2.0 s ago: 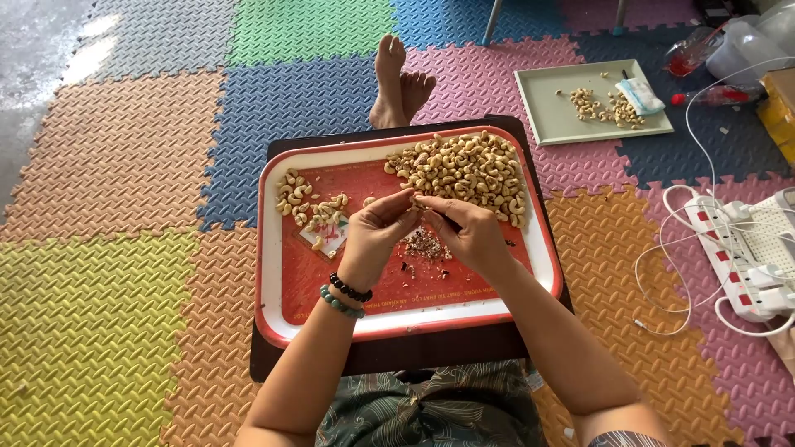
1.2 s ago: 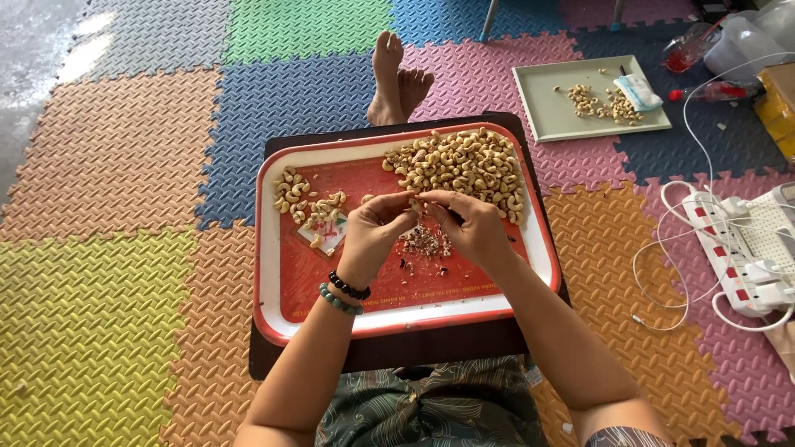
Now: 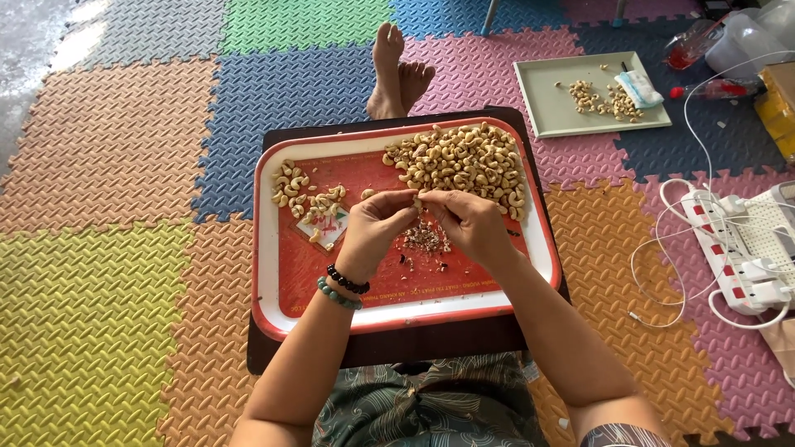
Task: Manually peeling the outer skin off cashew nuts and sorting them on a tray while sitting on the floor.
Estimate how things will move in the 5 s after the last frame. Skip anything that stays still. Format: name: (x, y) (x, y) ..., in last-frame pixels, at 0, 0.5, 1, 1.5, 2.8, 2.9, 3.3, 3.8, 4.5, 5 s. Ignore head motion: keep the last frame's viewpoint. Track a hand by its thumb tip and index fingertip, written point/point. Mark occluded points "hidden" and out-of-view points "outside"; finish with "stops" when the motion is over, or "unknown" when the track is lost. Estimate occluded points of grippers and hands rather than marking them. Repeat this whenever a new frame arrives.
small black-handled knife: (452, 215) (452, 215) (454, 217) (454, 218) (470, 205) (469, 204) (469, 204) (458, 209) stops
left hand: (412, 211)/(408, 191) (413, 211)/(409, 190) (410, 205)/(406, 187) (410, 206)/(411, 188) (333, 190)/(346, 160) (365, 187)/(381, 165) (405, 190)/(410, 173) (407, 193)/(412, 175) (411, 201)/(409, 180) (420, 207)/(419, 187)
right hand: (428, 205)/(420, 197) (430, 204)/(421, 196) (425, 210)/(417, 198) (428, 206)/(420, 197) (444, 189)/(438, 179) (443, 188)/(436, 179) (449, 188)/(439, 176) (433, 202)/(427, 188) (429, 207)/(424, 194) (430, 198)/(424, 186)

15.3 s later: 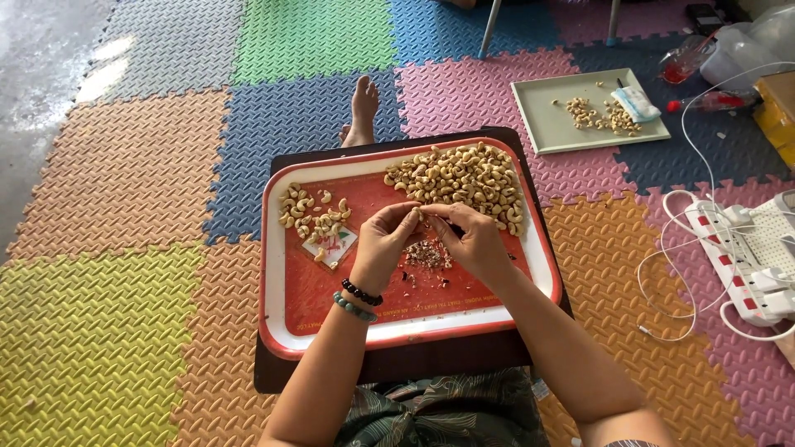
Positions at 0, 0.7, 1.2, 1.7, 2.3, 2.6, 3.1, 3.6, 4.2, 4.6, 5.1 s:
small black-handled knife: (456, 228) (453, 231) (454, 230) (453, 231) (460, 226) (466, 216) (467, 223) (455, 227) (456, 225) (455, 228) (466, 230)
cashew nut: (417, 211) (413, 207) (416, 212) (416, 210) (368, 188) (345, 178) stops
left hand: (414, 213)/(416, 204) (410, 211)/(411, 203) (413, 214)/(415, 206) (411, 212)/(413, 206) (396, 208)/(398, 200) (402, 205)/(408, 198) (408, 205)/(411, 196) (402, 208)/(411, 200) (403, 205)/(411, 196) (414, 209)/(417, 200) (417, 213)/(419, 204)
right hand: (427, 220)/(421, 210) (428, 223)/(421, 209) (427, 220)/(422, 213) (428, 222)/(422, 214) (433, 213)/(427, 206) (443, 202)/(436, 194) (440, 211)/(437, 193) (429, 224)/(422, 210) (431, 218)/(426, 204) (424, 219)/(420, 200) (429, 221)/(422, 210)

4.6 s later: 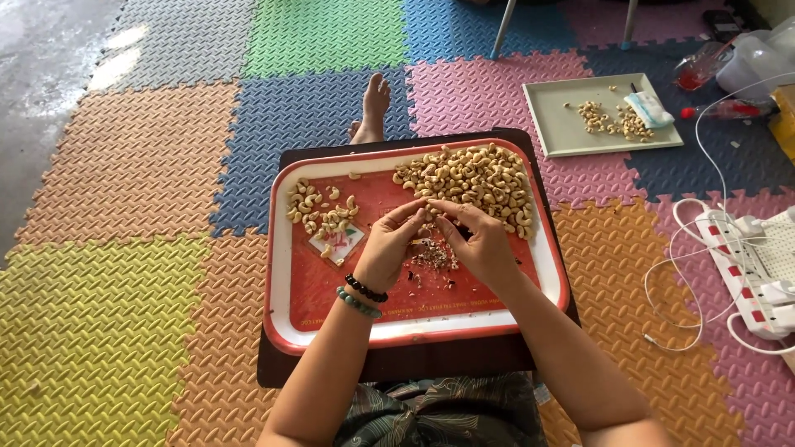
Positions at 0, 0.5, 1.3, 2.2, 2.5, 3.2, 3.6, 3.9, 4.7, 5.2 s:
small black-handled knife: (463, 230) (474, 232) (483, 232) (468, 227) (466, 226) (485, 215) (484, 214) (479, 218) (463, 226) (465, 233)
cashew nut: (426, 205) (427, 210) (432, 211) (428, 205) (432, 207) (398, 197) (373, 201) stops
left hand: (422, 209)/(425, 200) (424, 213)/(427, 204) (428, 215)/(432, 205) (418, 208)/(427, 198) (421, 212)/(428, 199) (396, 199)/(400, 192) (432, 213)/(441, 204) (431, 208)/(434, 196) (429, 218)/(416, 214) (429, 222)/(416, 221)
right hand: (432, 219)/(428, 200) (437, 221)/(430, 210) (442, 217)/(434, 209) (438, 218)/(432, 200) (435, 218)/(432, 200) (460, 199)/(457, 187) (464, 199)/(458, 187) (456, 204)/(450, 191) (435, 219)/(433, 200) (438, 223)/(431, 207)

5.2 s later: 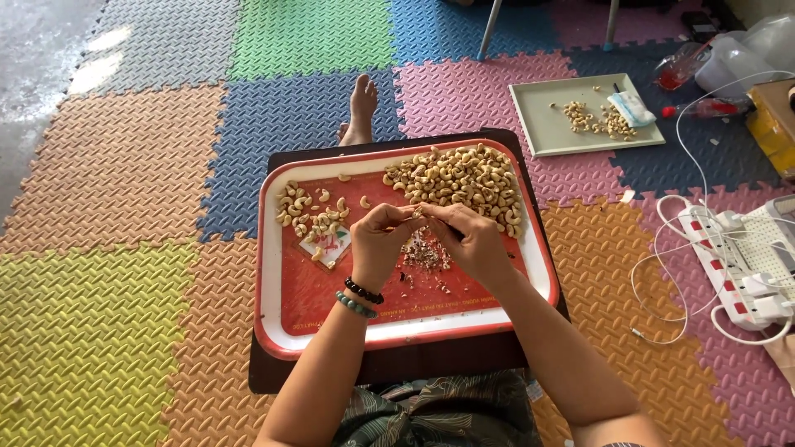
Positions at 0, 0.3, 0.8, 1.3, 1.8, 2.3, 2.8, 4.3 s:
small black-handled knife: (456, 232) (459, 228) (456, 229) (455, 231) (454, 231) (454, 230) (453, 228) (477, 231)
left hand: (420, 221)/(407, 220) (421, 218)/(414, 209) (406, 206)/(411, 197) (411, 211)/(415, 202) (408, 209)/(414, 201) (409, 210)/(416, 201) (405, 207)/(412, 197) (422, 219)/(417, 214)

